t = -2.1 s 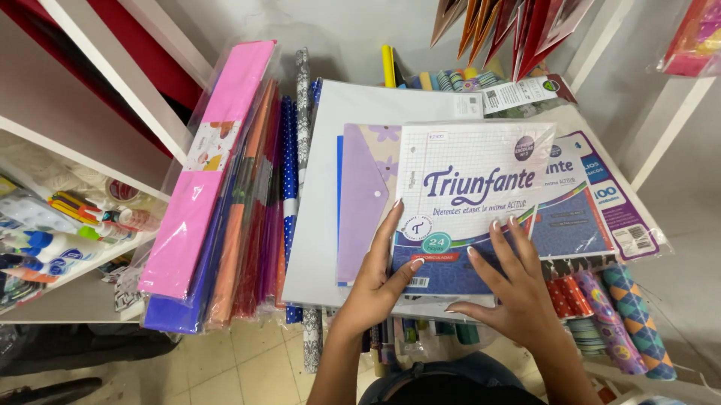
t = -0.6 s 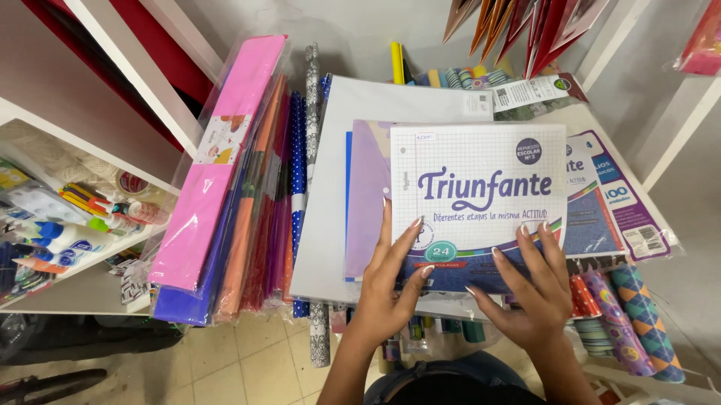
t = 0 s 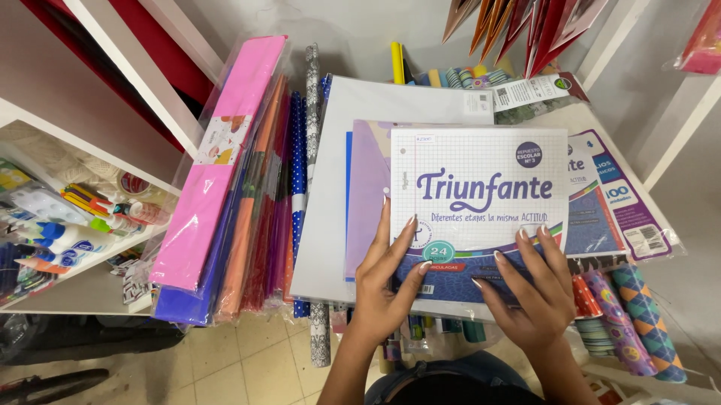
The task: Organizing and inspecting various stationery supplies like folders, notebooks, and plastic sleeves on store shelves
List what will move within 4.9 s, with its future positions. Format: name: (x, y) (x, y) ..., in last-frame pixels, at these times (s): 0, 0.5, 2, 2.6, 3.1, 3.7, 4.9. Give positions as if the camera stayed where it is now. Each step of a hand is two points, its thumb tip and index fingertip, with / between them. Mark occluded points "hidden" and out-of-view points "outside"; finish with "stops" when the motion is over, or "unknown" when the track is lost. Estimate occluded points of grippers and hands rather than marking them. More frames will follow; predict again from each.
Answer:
Triunfante graph paper refill pack: (479, 211) (474, 212) (457, 214) (454, 216) (422, 233) (403, 226) (416, 215)
left hand: (424, 263)/(410, 220) (420, 260)/(417, 222) (423, 258)/(424, 224) (423, 257)/(425, 225) (399, 255)/(404, 225) (379, 238)/(373, 209) (415, 252)/(398, 218)
right hand: (483, 277)/(499, 260) (477, 273)/(494, 254) (463, 270)/(479, 245) (459, 270)/(476, 243) (440, 264)/(446, 230) (436, 246)/(431, 227) (454, 237)/(481, 192)

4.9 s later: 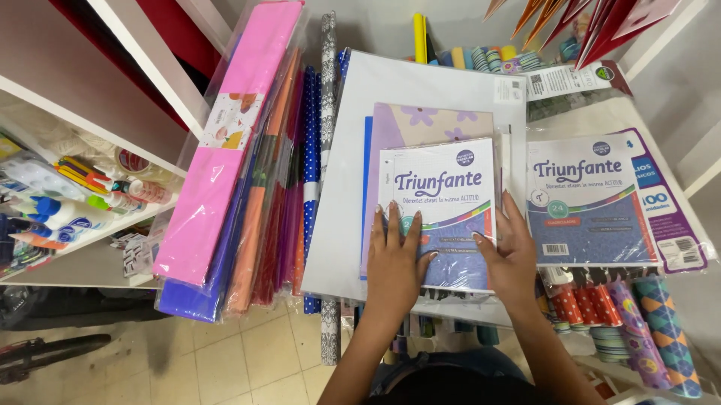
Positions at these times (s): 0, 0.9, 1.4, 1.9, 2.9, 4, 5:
Triunfante graph paper refill pack: (438, 214) (383, 263) (251, 336) (211, 367) outside outside hidden
left hand: (435, 253)/(418, 216) (334, 313)/(323, 283) outside/(189, 393) outside outside outside unknown
right hand: (478, 240)/(512, 194) (445, 302)/(472, 259) (287, 384)/(289, 341) outside/(232, 367) outside unknown

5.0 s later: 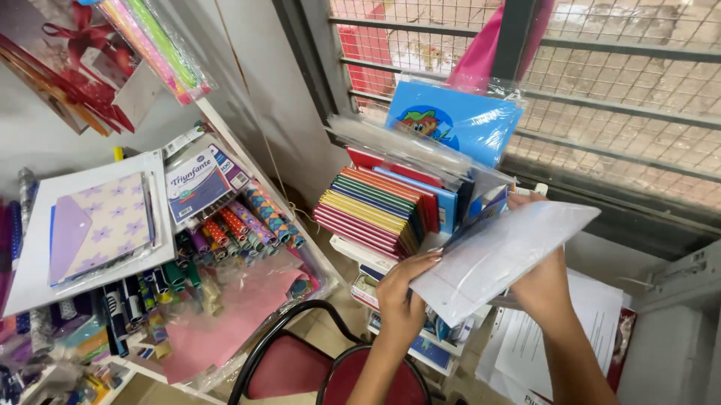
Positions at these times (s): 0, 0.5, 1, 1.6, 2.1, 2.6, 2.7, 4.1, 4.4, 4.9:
Triunfante graph paper refill pack: (496, 256) (508, 229) (496, 226) (493, 225) (495, 228) (482, 237) (482, 237) hidden hidden hidden
left hand: (425, 276)/(436, 260) (454, 267)/(465, 244) (469, 271)/(471, 244) (475, 280)/(483, 249) (487, 284)/(484, 254) (413, 350)/(414, 312) (375, 382)/(373, 341) outside outside outside
right hand: (473, 251)/(524, 186) (504, 245)/(582, 182) (491, 259)/(490, 235) (506, 269)/(499, 232) (503, 283)/(502, 241) (431, 339)/(439, 295) (395, 371)/(400, 325) outside outside outside

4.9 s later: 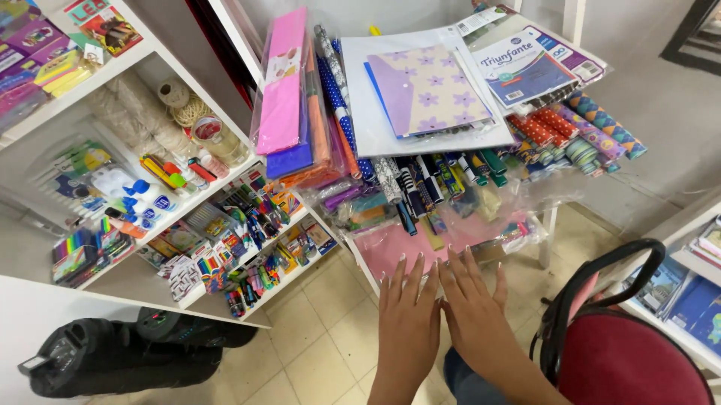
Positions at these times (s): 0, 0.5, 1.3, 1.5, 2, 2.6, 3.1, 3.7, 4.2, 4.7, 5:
Triunfante graph paper refill pack: (522, 68) (522, 68) (522, 68) (522, 68) (522, 68) (516, 66) (529, 16) (492, 37) (443, 77) (491, 143) (660, 206)
left hand: (436, 300)/(437, 265) (455, 191)/(460, 159) (459, 98)/(462, 70) (476, 85)/(477, 56) (512, 93)/(507, 75) (514, 99)/(516, 69) (517, 40)/(503, 36) (455, 63)/(445, 61) (423, 106)/(412, 98) (468, 167)/(474, 165) (593, 225)/(640, 211)
right hand: (447, 304)/(437, 265) (464, 195)/(462, 162) (467, 93)/(462, 68) (482, 85)/(478, 54) (516, 110)/(518, 73) (530, 69)/(542, 48) (545, 15)/outside (524, 32)/(541, 13) (446, 95)/(461, 60) (503, 153)/(520, 131) (634, 227)/(687, 212)

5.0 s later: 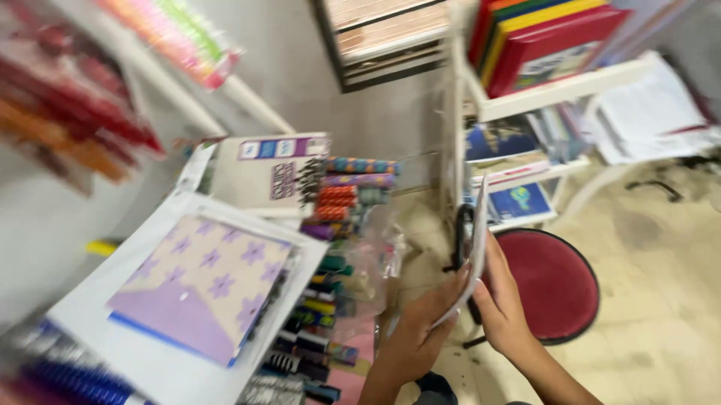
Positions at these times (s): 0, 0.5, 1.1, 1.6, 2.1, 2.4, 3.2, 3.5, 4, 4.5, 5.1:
Triunfante graph paper refill pack: (473, 256) outside outside outside outside outside outside outside outside outside outside
left hand: (458, 313)/(469, 272) outside outside outside outside outside (703, 23)/outside outside outside outside outside
right hand: (476, 282)/(481, 230) outside outside outside outside outside outside outside outside outside outside

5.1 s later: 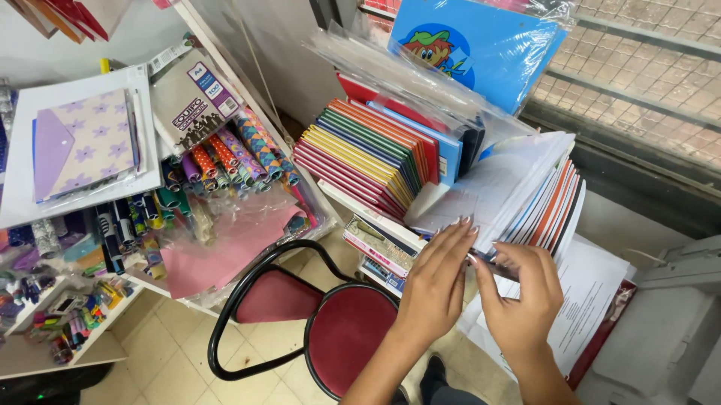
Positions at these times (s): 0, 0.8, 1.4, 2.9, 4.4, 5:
Triunfante graph paper refill pack: (513, 194) (337, 318) hidden hidden hidden hidden
left hand: (465, 263)/(474, 234) outside outside outside (190, 112)/(187, 91) (190, 111)/(182, 96)
right hand: (478, 255)/(494, 247) outside outside (13, 238)/(12, 208) (195, 117)/(201, 81) (194, 107)/(209, 68)

